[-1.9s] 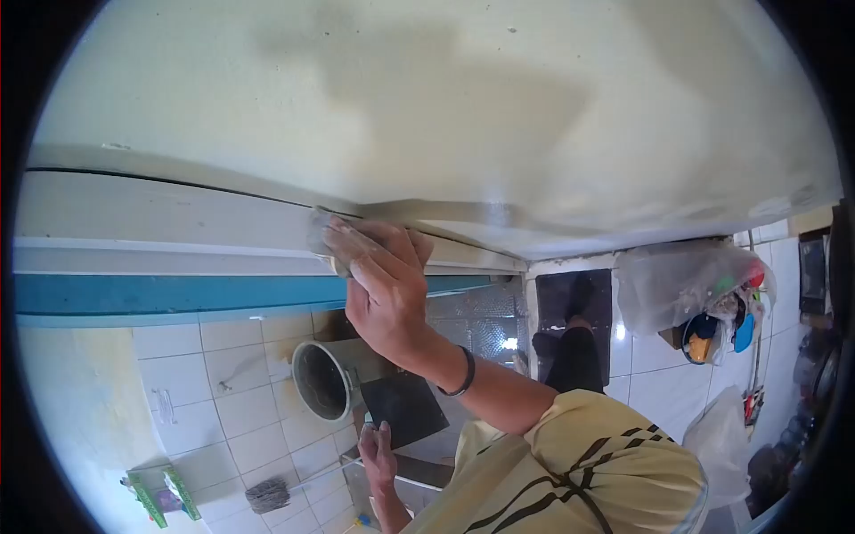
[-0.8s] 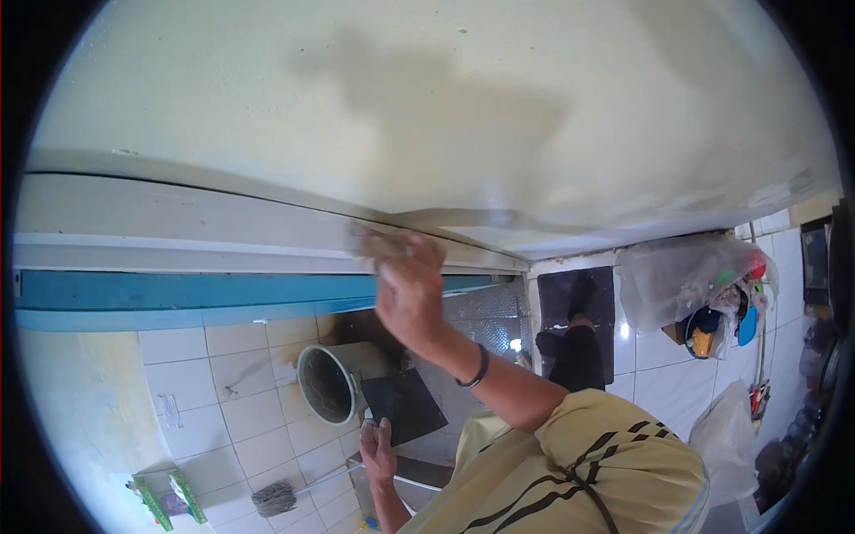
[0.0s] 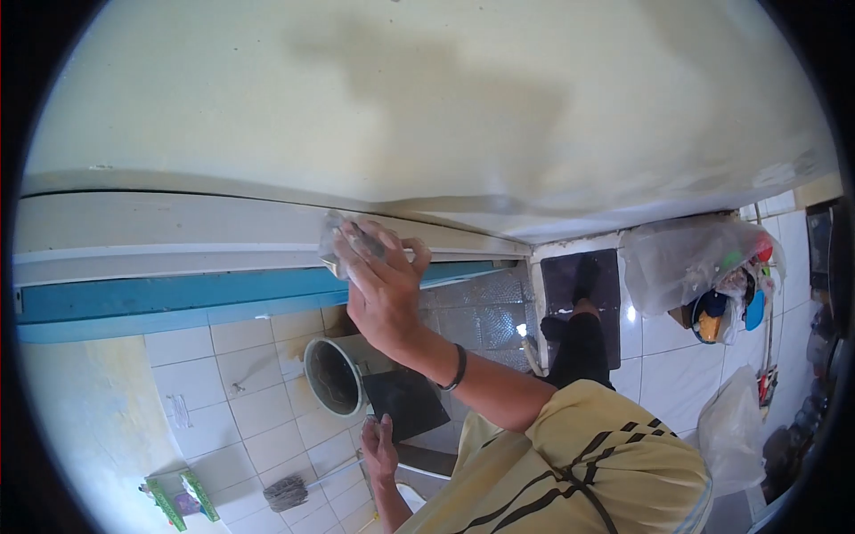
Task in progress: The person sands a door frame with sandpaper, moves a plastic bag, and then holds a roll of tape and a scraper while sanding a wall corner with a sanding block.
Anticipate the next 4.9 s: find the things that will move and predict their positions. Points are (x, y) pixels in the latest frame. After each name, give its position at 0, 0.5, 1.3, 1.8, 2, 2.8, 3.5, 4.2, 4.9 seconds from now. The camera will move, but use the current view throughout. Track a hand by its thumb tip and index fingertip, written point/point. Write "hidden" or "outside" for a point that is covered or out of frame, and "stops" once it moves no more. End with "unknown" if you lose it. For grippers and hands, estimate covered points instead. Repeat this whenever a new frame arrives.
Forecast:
worn gray folded sandpaper: (341, 243) (367, 253) (376, 249) (416, 238) (389, 242) (414, 243) (433, 252) (385, 248) (436, 248)
right hand: (371, 269)/(345, 237) (382, 277)/(359, 250) (389, 273)/(370, 241) (427, 260)/(408, 239) (405, 260)/(378, 241) (426, 266)/(403, 244) (447, 272)/(427, 248) (405, 270)/(380, 249) (447, 268)/(434, 247)

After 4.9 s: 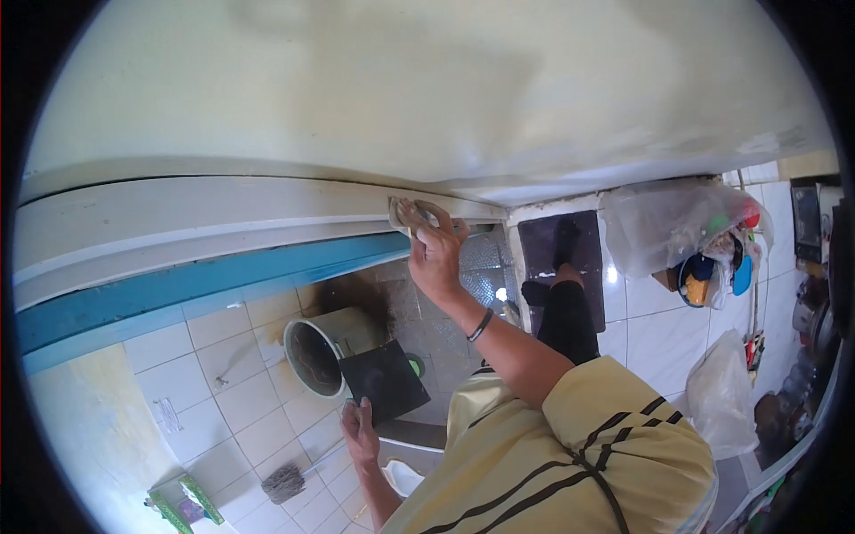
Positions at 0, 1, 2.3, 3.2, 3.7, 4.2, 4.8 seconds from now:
worn gray folded sandpaper: (406, 215) (425, 214) (449, 216) (453, 215) (456, 215) (420, 252) (501, 235)
black sandpaper sheet: (383, 382) (382, 364) (374, 358) (406, 349) (397, 342) (375, 348) (386, 346)
left hand: (364, 401)/(365, 417) (361, 378)/(362, 392) (350, 373)/(352, 386) (386, 353)/(382, 365) (375, 353)/(371, 366) (353, 362)/(353, 374) (359, 356)/(365, 354)
right hand: (420, 236)/(404, 214) (429, 239)/(417, 218) (452, 232)/(448, 213) (458, 226)/(452, 203) (461, 231)/(456, 206) (426, 258)/(425, 252) (501, 240)/(504, 237)

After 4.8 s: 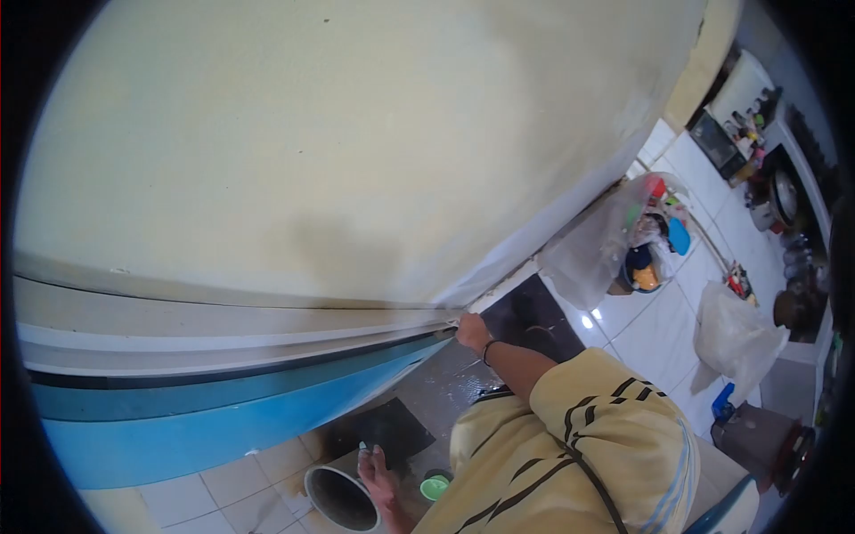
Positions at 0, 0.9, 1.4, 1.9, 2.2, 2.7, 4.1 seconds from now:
worn gray folded sandpaper: (457, 324) (480, 311) (417, 319) (378, 328) (379, 323) (367, 328) (380, 328)
black sandpaper sheet: (393, 434) (397, 451) (400, 465) (405, 453) (408, 451) (413, 454) (407, 449)
left hand: (373, 448)/(379, 446) (383, 467)/(388, 473) (387, 479)/(392, 486) (389, 468)/(390, 486) (390, 464)/(392, 481) (394, 470)/(395, 485) (390, 466)/(391, 479)
right hand: (458, 329)/(461, 326) (482, 318)/(485, 316) (422, 330)/(420, 325) (394, 338)/(376, 321) (394, 337)/(376, 318) (386, 339)/(365, 324) (389, 342)/(376, 321)

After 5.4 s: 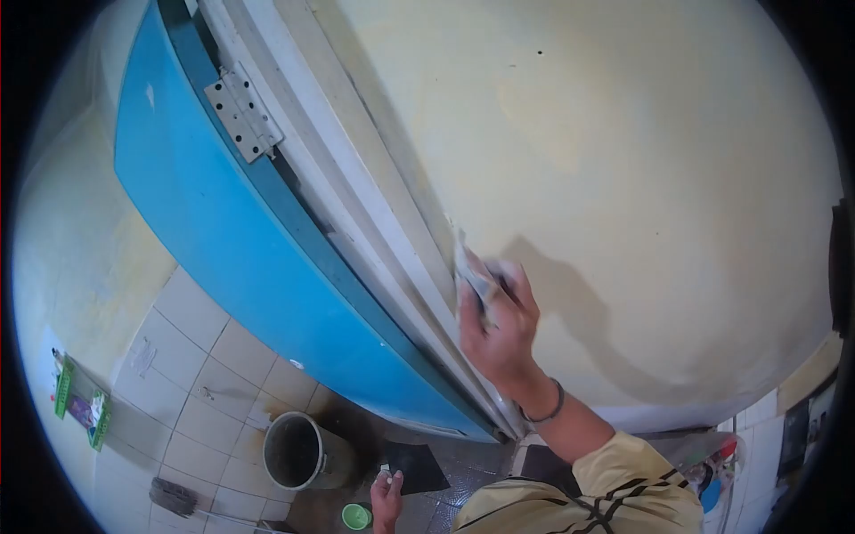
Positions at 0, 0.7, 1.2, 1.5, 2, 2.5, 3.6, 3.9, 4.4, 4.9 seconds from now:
worn gray folded sandpaper: (473, 271) (391, 212) (366, 164) (347, 138) (348, 145) (292, 44) (311, 79) outside outside (273, 12)
black sandpaper sheet: (414, 469) (438, 480) (447, 501) (447, 498) (446, 499) (447, 506) (443, 497) (434, 500) (430, 505) (426, 504)
left hand: (398, 474)/(397, 483) (425, 492)/(411, 488) (434, 515)/(420, 513) (435, 509)/(422, 508) (437, 509)/(421, 508) (438, 518)/(426, 516) (432, 511)/(416, 510) (427, 513)/(412, 514) (423, 518)/(410, 517) (416, 520)/(402, 517)
right hand: (468, 285)/(469, 265) (391, 254)/(397, 206) (365, 206)/(368, 164) (352, 181)/(352, 141) (353, 187)/(348, 146) (288, 97)/(295, 50) (315, 126)/(309, 79) (243, 17)/outside (254, 10)/outside (272, 41)/(268, 16)

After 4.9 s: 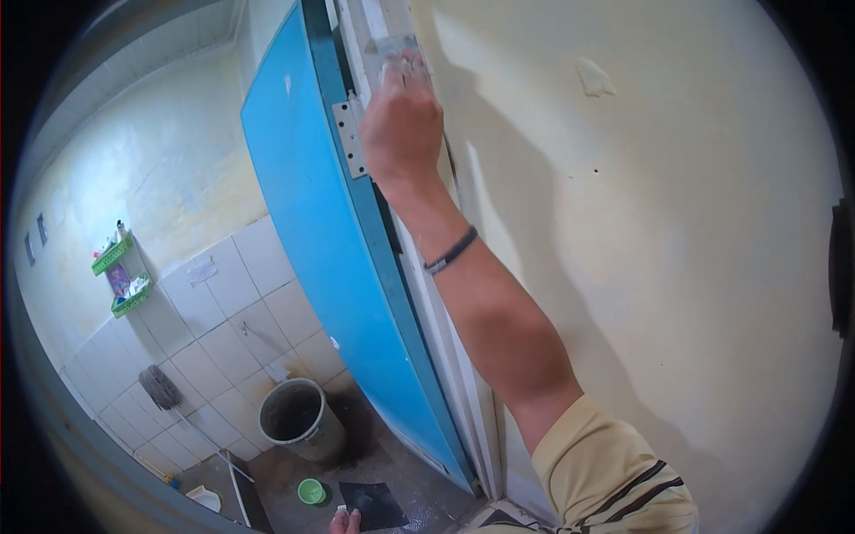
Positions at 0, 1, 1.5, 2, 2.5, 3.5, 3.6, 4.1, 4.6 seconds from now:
worn gray folded sandpaper: (395, 61) (397, 96) (449, 308) (472, 408) (499, 421) (491, 390) stops
black sandpaper sheet: (371, 506) (375, 518) (381, 514) (392, 512) (405, 498) (380, 478) (383, 479) (389, 486) (393, 485)
left hand: (354, 512)/(345, 505) (365, 520)/(352, 515) (364, 520)/(362, 522) (377, 514)/(370, 524) (385, 496)/(378, 505) (361, 471)/(351, 479) (363, 472)/(352, 481) (368, 483)/(357, 491) (373, 481)/(362, 488)
right hand: (390, 88)/(392, 63) (397, 127)/(398, 95) (357, 98)/(366, 54) (472, 427)/(471, 408) (497, 440)/(504, 420) (484, 404)/(493, 383) (483, 405)/(493, 381) (476, 405)/(487, 376) (476, 402)/(488, 374)

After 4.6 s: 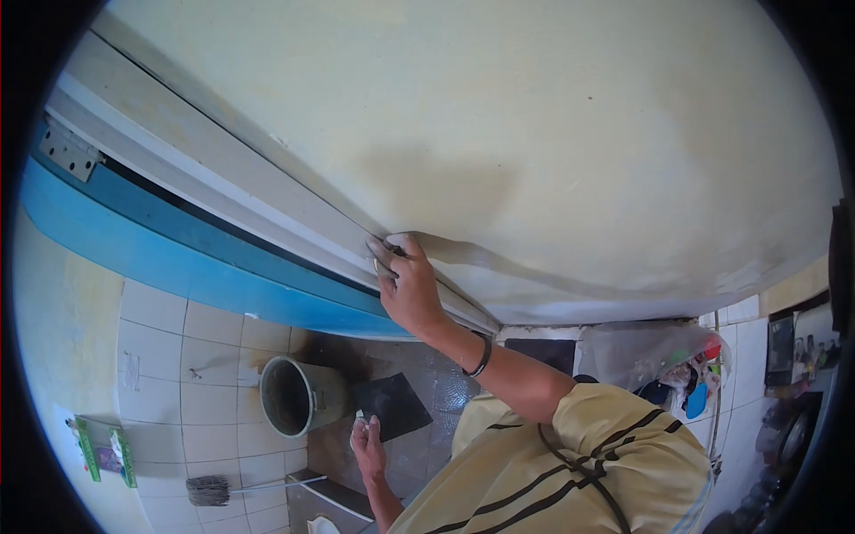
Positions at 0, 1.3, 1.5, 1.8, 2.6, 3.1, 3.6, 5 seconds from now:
worn gray folded sandpaper: (382, 256) (381, 255) (380, 254) (383, 251) (390, 255) (386, 251) (550, 318) (566, 503)
black sandpaper sheet: (391, 407) (380, 421) (382, 418) (383, 417) (382, 419) (383, 413) (393, 395) (435, 392)
left hand: (372, 419)/(371, 433) (362, 430)/(362, 444) (363, 429)/(362, 443) (364, 428)/(363, 441) (364, 428)/(363, 442) (363, 423)/(363, 436) (375, 404)/(376, 410) (413, 389)/(409, 395)
right hand: (384, 279)/(371, 242) (384, 275)/(374, 249) (383, 268)/(374, 244) (388, 268)/(376, 247) (390, 262)/(380, 248) (389, 265)/(380, 255) (551, 326)/(548, 321) (570, 498)/(578, 498)

